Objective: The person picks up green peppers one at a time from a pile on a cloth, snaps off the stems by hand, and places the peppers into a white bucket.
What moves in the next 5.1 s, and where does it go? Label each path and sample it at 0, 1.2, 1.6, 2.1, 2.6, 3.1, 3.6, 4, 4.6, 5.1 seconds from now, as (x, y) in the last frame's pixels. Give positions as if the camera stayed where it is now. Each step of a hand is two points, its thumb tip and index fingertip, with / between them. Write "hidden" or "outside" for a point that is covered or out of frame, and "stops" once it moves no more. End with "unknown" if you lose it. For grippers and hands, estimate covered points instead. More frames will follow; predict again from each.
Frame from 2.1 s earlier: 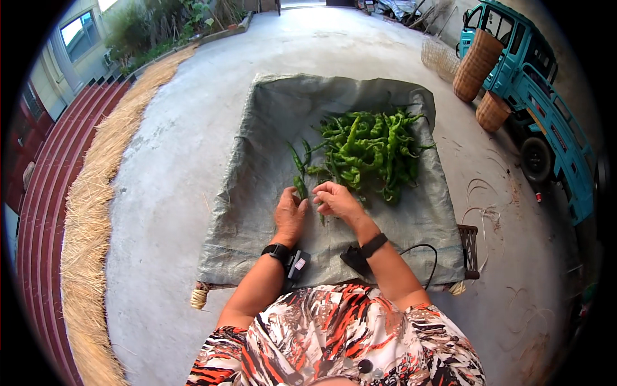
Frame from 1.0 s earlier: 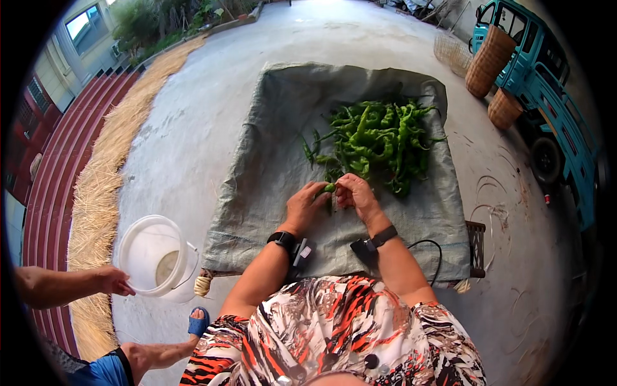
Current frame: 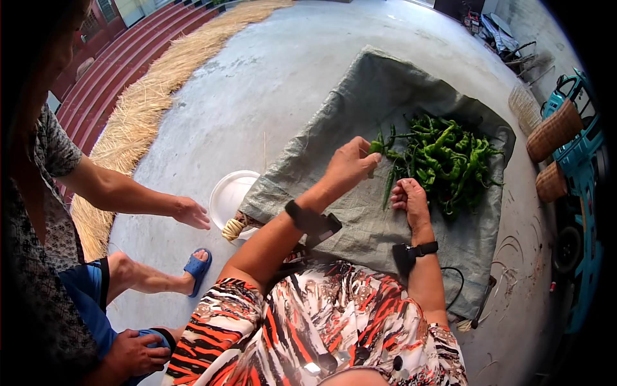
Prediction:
white plastic bucket: (236, 200) (210, 210) (249, 185) (269, 150) stops
long thin green pepper: (389, 186) (389, 186) (389, 186) (389, 186) (393, 186) (389, 172) (397, 187) (398, 187) hidden hidden
left hand: (378, 152)/(371, 151) (246, 221)/(238, 222) (261, 207)/(266, 211) (274, 195)/(279, 199) (171, 146)/(181, 131) (380, 170)/(360, 147) (377, 191)/(379, 185) (381, 188)/(385, 182) (277, 115)/(272, 105) (378, 154)/(384, 144)
right hand: (405, 178)/(399, 182) (418, 182)/(412, 185) (419, 185)/(414, 188) (405, 181)/(401, 184) (386, 196)/(396, 184) (384, 189)/(383, 177) (407, 175)/(401, 177) (416, 177)/(406, 177) (413, 178)/(407, 174) (410, 178)/(404, 175)

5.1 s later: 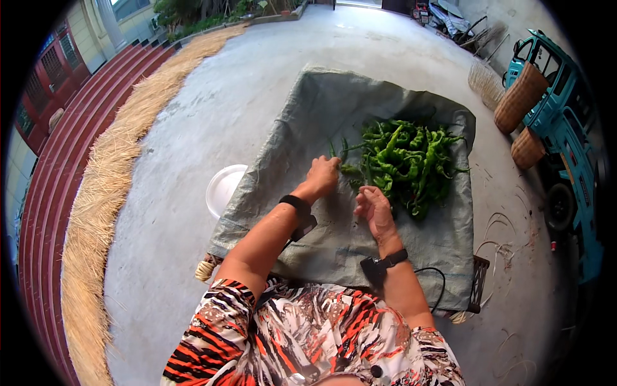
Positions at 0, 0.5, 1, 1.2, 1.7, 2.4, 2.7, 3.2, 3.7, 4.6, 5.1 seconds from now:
slim green pepper: (334, 153) (336, 171) (333, 179) (335, 189) (240, 156) hidden hidden hidden hidden hidden hidden
small curved green pepper: (345, 151) (345, 151) (345, 151) (345, 151) (345, 151) (345, 151) (350, 171) (347, 180) (354, 193) hidden hidden
left hand: (334, 170)/(339, 159) (334, 176)/(324, 172) (338, 180)/(337, 178) (336, 183)/(336, 184) (232, 158)/(241, 154) (354, 168)/(347, 160) (344, 181)/(339, 178) (332, 180)/(330, 183) (339, 201)/(335, 206) (304, 160)/(303, 156) (342, 180)/(341, 179)
right hand: (368, 188)/(362, 186) (366, 189)/(361, 188) (352, 196)/(347, 204) (356, 195)/(349, 201) (355, 195)/(350, 197) (353, 197)/(349, 197) (354, 196)/(348, 196) (364, 188)/(353, 187) (379, 185)/(368, 180) (385, 184)/(372, 178) (362, 191)/(355, 189)

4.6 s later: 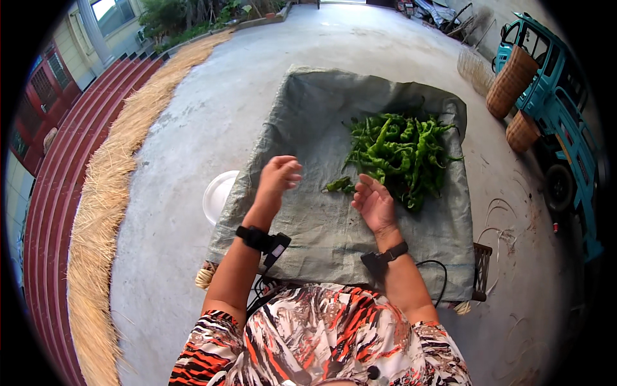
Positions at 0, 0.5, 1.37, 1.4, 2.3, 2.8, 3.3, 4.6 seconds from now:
small wrinkled green pepper: (336, 184) (333, 172) (233, 164) (222, 166) hidden hidden hidden hidden
stubby dark green pepper: (348, 189) (348, 189) (348, 189) (348, 189) (341, 192) (344, 205) (325, 187) hidden
left hand: (293, 162)/(292, 158) (333, 178)/(332, 178) (249, 154)/(252, 153) (242, 157)/(246, 156) (342, 181)/(341, 183) (343, 193)/(345, 195) (326, 178)/(325, 176) (332, 191)/(335, 193)
right hand: (377, 179)/(362, 174) (353, 188)/(347, 187) (348, 194)/(341, 195) (347, 194)/(341, 195) (366, 182)/(359, 189) (353, 186)/(347, 189) (365, 183)/(356, 187) (344, 200)/(346, 192)

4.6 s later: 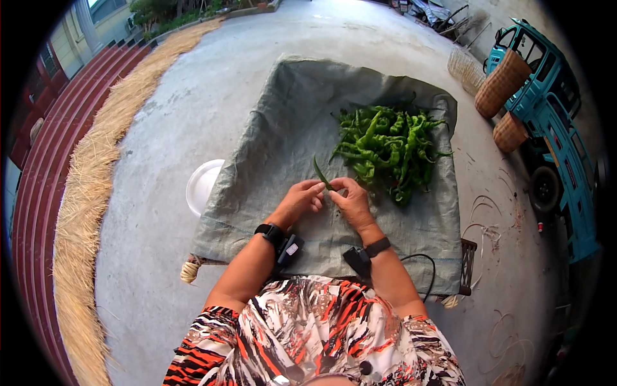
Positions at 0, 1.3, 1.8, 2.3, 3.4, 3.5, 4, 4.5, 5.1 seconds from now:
twisted light green pepper: hidden (370, 166) (300, 177) (308, 175) (306, 174) (277, 153) (199, 204) hidden hidden
long curved green pepper: hidden hidden hidden hidden (331, 204) (331, 205) (331, 192) (339, 194) (206, 156)
left hand: (320, 182)/(323, 183) (300, 162)/(304, 160) (320, 180)/(326, 184) (306, 168)/(311, 160) (295, 159)/(306, 154) (260, 147)/(272, 137) (231, 145)/(243, 133) (337, 203)/(334, 208) (194, 153)/(208, 142)
right hand: (332, 191)/(335, 182) (366, 169)/(376, 166) (326, 199)/(328, 186) (335, 187)/(333, 186) (364, 170)/(343, 175) (364, 169)/(344, 175) (358, 174)/(350, 172) (351, 178)/(348, 175) (352, 177)/(347, 175)

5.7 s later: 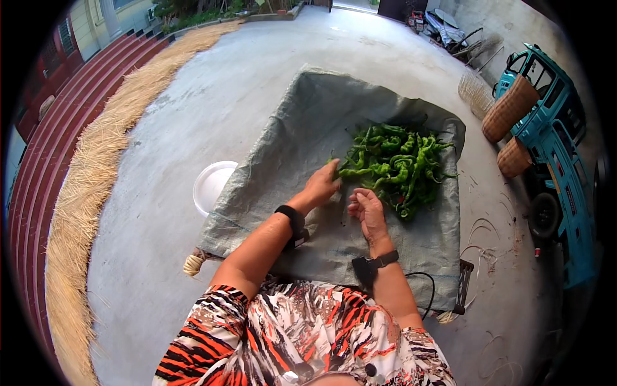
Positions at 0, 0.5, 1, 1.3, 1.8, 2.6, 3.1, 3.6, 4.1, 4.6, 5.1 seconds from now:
long wrinkled green pepper: (353, 173) (341, 168) (324, 170) (295, 153) hidden hidden hidden hidden hidden hidden hidden
plump pointed green pepper: (335, 169) (354, 201) (344, 198) (331, 164) hidden hidden hidden hidden hidden hidden hidden
tiny round green pepper: hidden hidden (344, 187) (344, 187) (344, 187) (347, 187) (352, 194) (237, 149) hidden hidden hidden
thick light green pepper: hidden hidden hidden hidden hidden (375, 184) (375, 184) (375, 188) (368, 189) (356, 192) (335, 163)
left hand: (343, 179)/(341, 161) (346, 181)/(351, 183) (337, 188)/(337, 186) (317, 161)/(315, 160) (237, 138)/(245, 137) (348, 190)/(347, 184) (353, 195)/(350, 189) (239, 146)/(231, 146) (229, 153)/(220, 148) (343, 186)/(345, 179) (318, 165)/(326, 160)
right hand: (363, 193)/(360, 189) (363, 192)/(355, 189) (361, 192)/(353, 194) (371, 193)/(368, 188) (369, 194)/(365, 190) (369, 191)/(369, 188) (358, 195)/(357, 196) (384, 195)/(393, 187) (380, 190)/(385, 189) (378, 186)/(368, 188) (382, 188)/(367, 191)

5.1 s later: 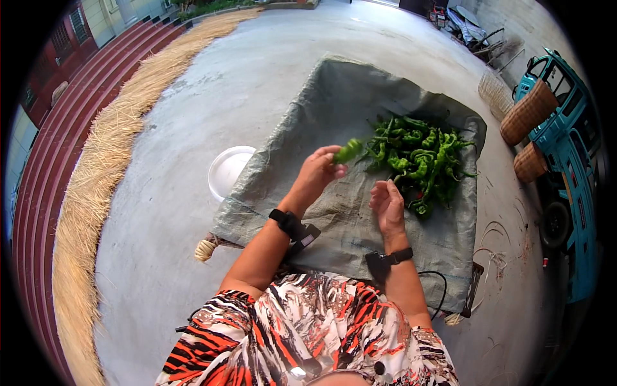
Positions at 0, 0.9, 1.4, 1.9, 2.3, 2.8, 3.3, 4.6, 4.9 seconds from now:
curled dark green pepper: hidden (396, 183) (392, 188) (356, 187) (358, 195) (360, 202) (279, 131) hidden hidden
small pointed green pepper: hidden hidden hidden hidden hidden (358, 216) (359, 202) (334, 150) (245, 124)
left hand: (330, 153)/(338, 148) (348, 172)/(354, 172) (349, 182)/(353, 181) (347, 177)/(353, 175) (351, 180)/(358, 181) (357, 191)/(360, 191) (269, 128)/(270, 121) (322, 141)/(330, 146) (240, 128)/(243, 124)
right hand: (395, 179)/(380, 181) (398, 188)/(409, 178) (389, 197)/(399, 183) (364, 200)/(365, 186) (374, 184)/(370, 181) (378, 188)/(372, 191) (358, 208)/(360, 197) (378, 188)/(381, 178) (386, 186)/(387, 179)

